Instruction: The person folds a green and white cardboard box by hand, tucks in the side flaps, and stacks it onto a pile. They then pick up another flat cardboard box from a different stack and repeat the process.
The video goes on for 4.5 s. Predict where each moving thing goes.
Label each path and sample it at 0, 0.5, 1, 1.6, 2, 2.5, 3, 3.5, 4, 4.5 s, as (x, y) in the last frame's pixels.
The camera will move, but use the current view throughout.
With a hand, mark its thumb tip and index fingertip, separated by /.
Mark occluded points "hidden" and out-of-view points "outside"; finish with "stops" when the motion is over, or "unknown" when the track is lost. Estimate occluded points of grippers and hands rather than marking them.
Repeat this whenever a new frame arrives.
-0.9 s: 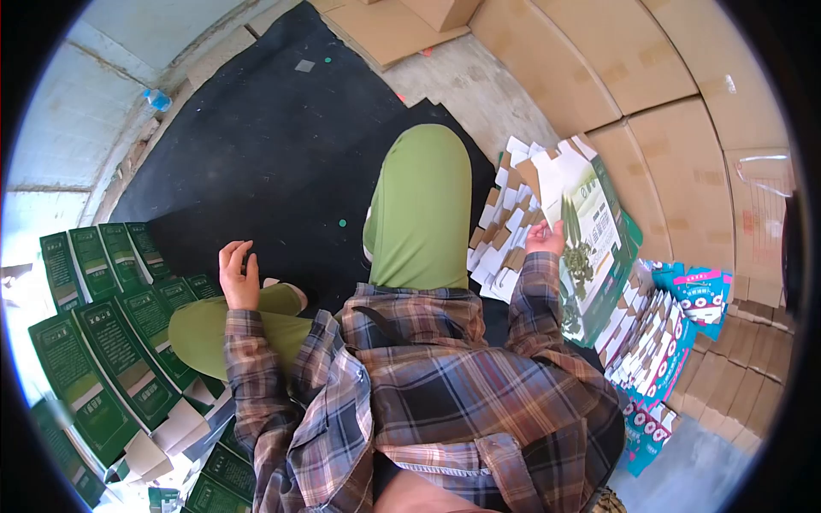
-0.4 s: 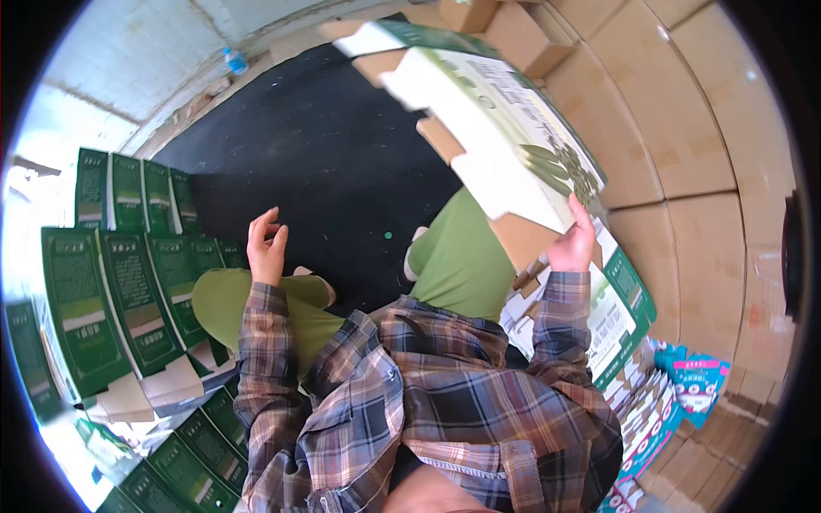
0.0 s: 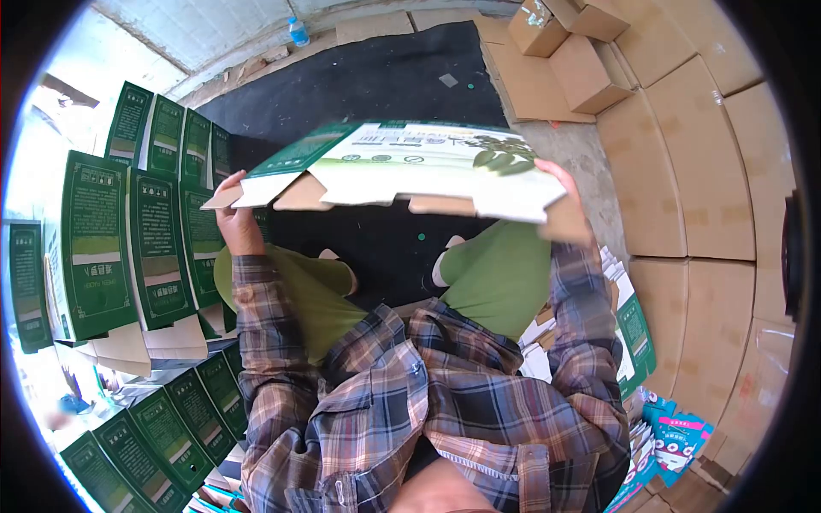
green and white cardboard box: (404, 164) (394, 181) (393, 180) (384, 160) (382, 159) (380, 157) (386, 165) (385, 170) (390, 175) (400, 217)
left hand: (250, 184)/(237, 171) (289, 192)/(283, 180) (294, 201)/(293, 185) (295, 189)/(269, 169) (312, 186)/(268, 158) (313, 185)/(317, 173) (316, 190)/(319, 177) (323, 182)/(295, 149) (333, 176)/(313, 143) (308, 183)/(315, 189)
right hand: (540, 158)/(518, 159) (517, 130)/(524, 136) (501, 128)/(538, 105) (502, 129)/(497, 98) (493, 129)/(499, 81) (462, 128)/(454, 101) (468, 134)/(465, 101) (453, 152)/(461, 114) (450, 154)/(460, 121) (483, 152)/(475, 175)

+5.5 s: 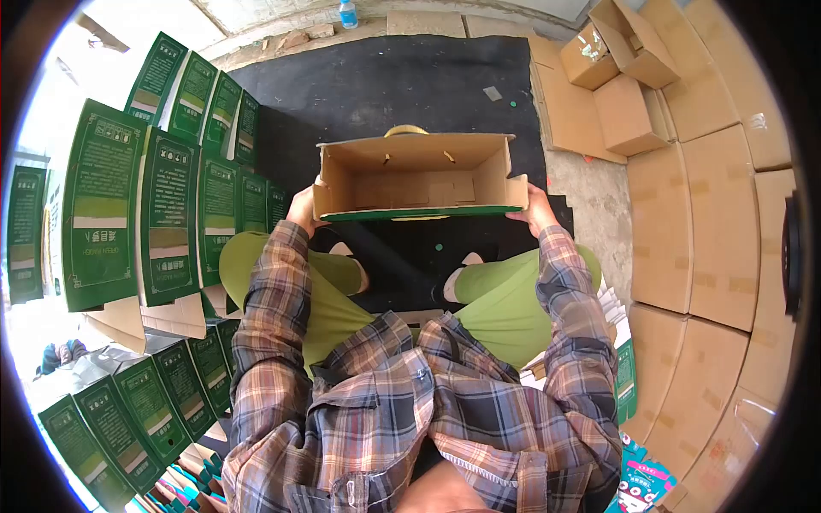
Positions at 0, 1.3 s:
left hand: (322, 175)/(331, 181) (355, 213)/(335, 171)

